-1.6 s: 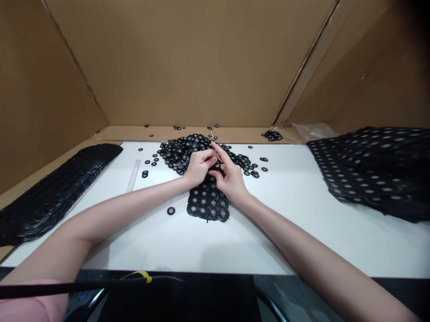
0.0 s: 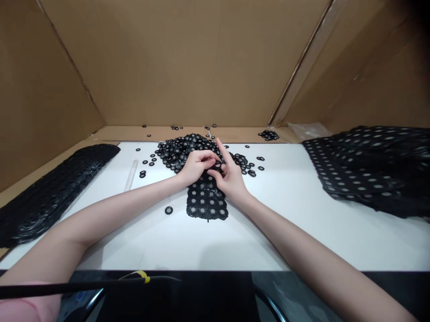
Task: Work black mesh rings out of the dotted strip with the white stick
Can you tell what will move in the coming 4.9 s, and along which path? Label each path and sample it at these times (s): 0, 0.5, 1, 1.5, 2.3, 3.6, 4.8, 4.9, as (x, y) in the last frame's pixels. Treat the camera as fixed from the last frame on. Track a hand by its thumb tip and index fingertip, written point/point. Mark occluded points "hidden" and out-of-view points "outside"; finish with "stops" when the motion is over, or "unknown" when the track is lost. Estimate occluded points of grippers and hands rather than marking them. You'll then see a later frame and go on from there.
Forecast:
black dotted rubber strip: (207, 195) (207, 195) (206, 195) (208, 193) (210, 185) stops
left hand: (217, 160)/(220, 164) (214, 157)/(215, 161) (218, 156)/(218, 161) (186, 131)/(187, 135) (212, 169)/(214, 161) (213, 172)/(209, 168) (194, 145)/(197, 139) (196, 149)/(201, 143)
right hand: (212, 170)/(214, 143) (212, 171)/(208, 143) (212, 170)/(214, 142) (213, 172)/(216, 142) (215, 165)/(215, 156) (211, 173)/(213, 163) (215, 174)/(214, 151) (215, 172)/(216, 150)

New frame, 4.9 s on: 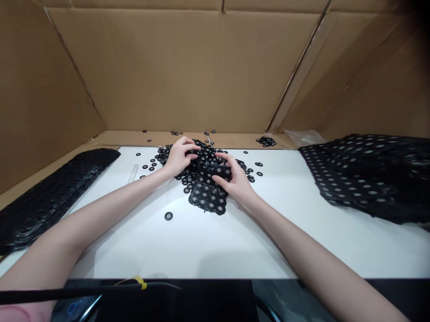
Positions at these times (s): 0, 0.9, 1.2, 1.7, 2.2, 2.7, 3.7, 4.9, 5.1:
left hand: (196, 154)/(201, 149) (216, 177)/(216, 167) (214, 177)/(212, 174) (215, 179)/(213, 173) (214, 179)/(210, 177) (215, 177)/(210, 177) (212, 168)/(214, 175) (189, 135)/(190, 139) (189, 144)/(193, 144)
right hand: (215, 177)/(215, 156) (213, 176)/(219, 170) (214, 178)/(221, 175) (217, 179)/(220, 176) (217, 180)/(221, 179) (215, 179)/(221, 180) (211, 180)/(219, 180) (211, 181)/(212, 164) (215, 174)/(212, 164)

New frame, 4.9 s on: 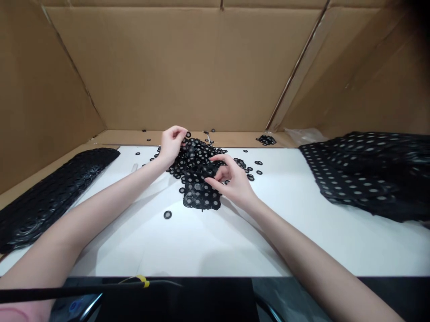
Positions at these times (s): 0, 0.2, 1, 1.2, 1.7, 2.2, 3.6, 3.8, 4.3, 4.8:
black dotted rubber strip: (202, 187) (203, 187) (211, 183) (211, 183) (211, 184) stops
left hand: (188, 133)/(189, 137) (188, 143)/(192, 142) (212, 172)/(212, 165) (212, 174)/(210, 168) (211, 173)/(208, 170) (209, 172)/(210, 172) (193, 142)/(192, 141) (194, 149)/(193, 146) (211, 165)/(220, 163) (212, 167)/(218, 165)
right hand: (210, 179)/(211, 162) (215, 172)/(212, 162) (224, 167)/(220, 164) (224, 168)/(218, 165) (222, 168)/(217, 166) (222, 169)/(217, 167) (211, 179)/(211, 168) (210, 179)/(211, 173) (209, 179)/(212, 173) (212, 175)/(214, 173)

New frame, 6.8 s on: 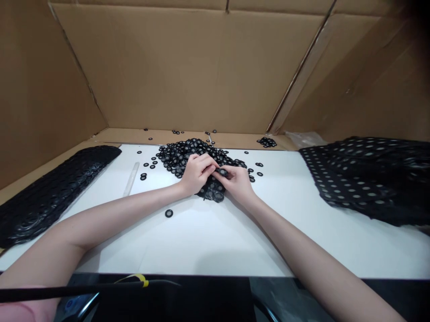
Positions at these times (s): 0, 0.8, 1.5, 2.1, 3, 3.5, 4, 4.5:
right hand: (214, 172)/(221, 181) (212, 173)/(221, 183) (214, 171)/(216, 174) (216, 171)/(216, 175) (216, 174)/(222, 181) stops

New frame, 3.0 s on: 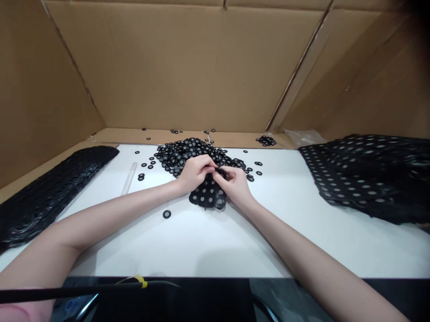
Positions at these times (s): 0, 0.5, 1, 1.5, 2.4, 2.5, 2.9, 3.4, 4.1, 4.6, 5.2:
left hand: (212, 167)/(214, 172) (211, 168)/(213, 173) (211, 167)/(213, 174) (210, 166)/(212, 172) (211, 166)/(214, 161) (211, 165)/(212, 161) (209, 166)/(207, 164) (211, 168)/(208, 168) (211, 180)/(205, 180) (208, 182)/(200, 181) (213, 171)/(217, 164)
right hand: (214, 174)/(221, 181) (214, 175)/(221, 182) (213, 175)/(220, 183) (212, 173)/(222, 183) (212, 172)/(216, 163) unknown

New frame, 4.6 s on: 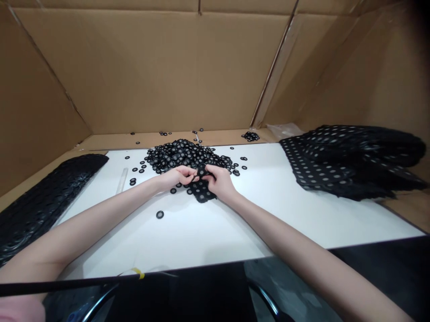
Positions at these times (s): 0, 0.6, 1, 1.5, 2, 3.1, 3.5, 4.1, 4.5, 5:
black dotted rubber strip: (201, 186) (202, 186) (197, 186) (200, 181) (205, 174) (203, 175) (203, 174) (204, 174) (203, 174) (201, 181)
left hand: (197, 182)/(190, 181) (201, 170)/(204, 164) (193, 159)/(194, 160) (174, 149)/(179, 146) (202, 171)/(202, 161) (201, 170)/(196, 171) (198, 167)/(198, 165) (173, 142)/(173, 142) (195, 160)/(200, 159) (203, 165)/(207, 169)
right hand: (205, 176)/(211, 180) (202, 173)/(204, 176) (199, 176)/(201, 180) (204, 169)/(206, 171) (210, 162)/(212, 165) (204, 166)/(208, 169) (199, 172)/(207, 168) (200, 173)/(207, 173) (200, 173)/(205, 171) (198, 176)/(209, 184)

